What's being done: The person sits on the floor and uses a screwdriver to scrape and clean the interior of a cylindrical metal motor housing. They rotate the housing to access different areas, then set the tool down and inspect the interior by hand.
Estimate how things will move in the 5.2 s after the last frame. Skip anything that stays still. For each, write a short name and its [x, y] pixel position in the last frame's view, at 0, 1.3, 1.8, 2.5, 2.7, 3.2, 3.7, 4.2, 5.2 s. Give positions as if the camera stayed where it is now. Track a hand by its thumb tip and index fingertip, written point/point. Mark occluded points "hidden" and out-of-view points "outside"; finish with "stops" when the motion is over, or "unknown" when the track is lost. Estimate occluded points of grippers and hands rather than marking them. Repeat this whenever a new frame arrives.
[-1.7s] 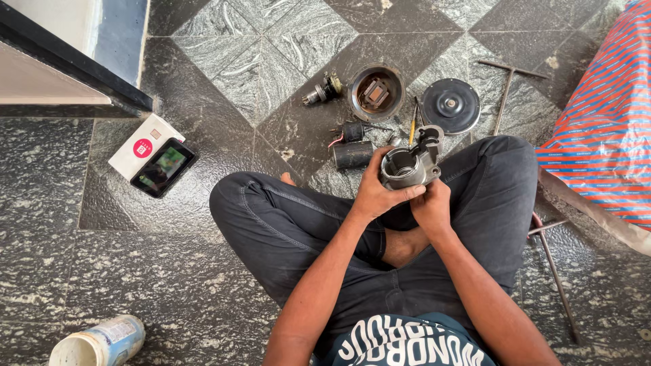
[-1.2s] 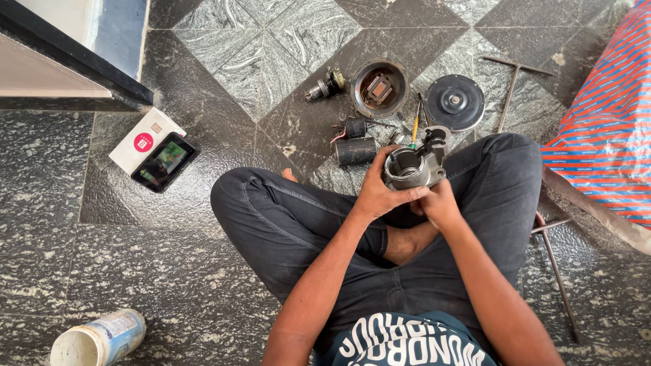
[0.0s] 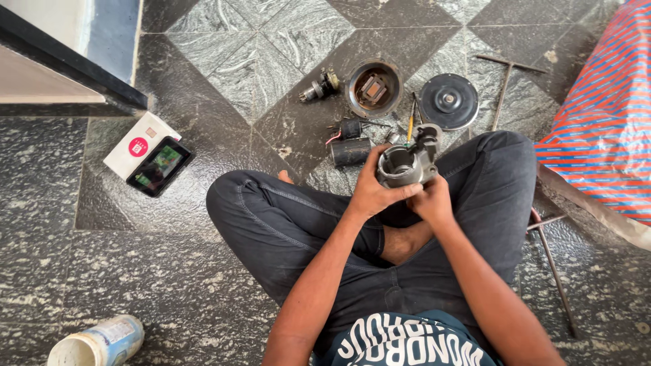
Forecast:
grey metal motor housing: [406, 164] [403, 155] [405, 153] [410, 155] [413, 154] [414, 155] [416, 158] stops
left hand: [419, 190]/[398, 148] [401, 174]/[386, 140] [399, 172]/[387, 142] [401, 175]/[394, 147] [400, 168]/[397, 148] [403, 171]/[398, 148] stops
right hand: [408, 176]/[406, 175] [392, 199]/[395, 173] [389, 196]/[391, 176] [389, 200]/[394, 175] [390, 189]/[398, 189] [401, 196]/[405, 183] [398, 199]/[394, 179] [397, 201]/[394, 187] [407, 200]/[406, 180]

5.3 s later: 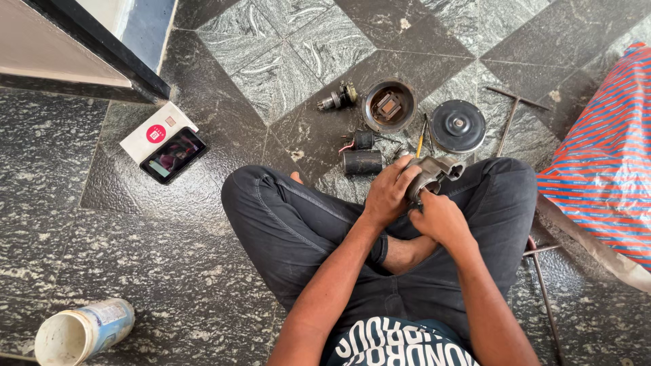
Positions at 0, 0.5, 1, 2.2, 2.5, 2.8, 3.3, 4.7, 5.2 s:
grey metal motor housing: [429, 176] [426, 174] [422, 169] [417, 171] [410, 168] [409, 167] [410, 167] [411, 165] [398, 159]
left hand: [412, 185]/[415, 166] [411, 183]/[412, 165] [419, 188]/[405, 160] [417, 188]/[401, 158] [410, 182]/[393, 154] [411, 184]/[391, 154] [410, 182]/[393, 154] [409, 180]/[393, 153] [403, 176]/[382, 150]
right hand: [411, 210]/[415, 197] [409, 209]/[404, 193] [407, 205]/[400, 184] [407, 208]/[408, 173] [399, 204]/[396, 174] [399, 203]/[394, 175] [402, 203]/[399, 177] [397, 204]/[400, 171] [552, 283]/[600, 280]

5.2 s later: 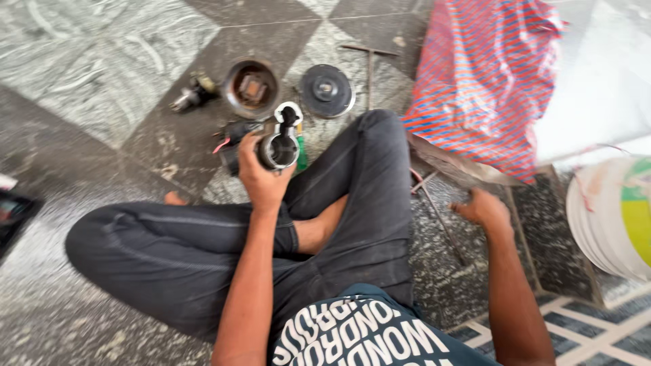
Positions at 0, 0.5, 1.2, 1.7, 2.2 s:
grey metal motor housing: [281, 142] [263, 144] [275, 148] [239, 105] [200, 130]
left hand: [293, 157]/[260, 138] [280, 153]/[246, 137] [292, 158]/[254, 138] [256, 134]/[212, 109] [210, 150]/[180, 124]
right hand: [443, 204]/[473, 187] [438, 209]/[473, 221] [398, 154]/[395, 160] [411, 124]/[394, 96] [327, 132]/[318, 127]

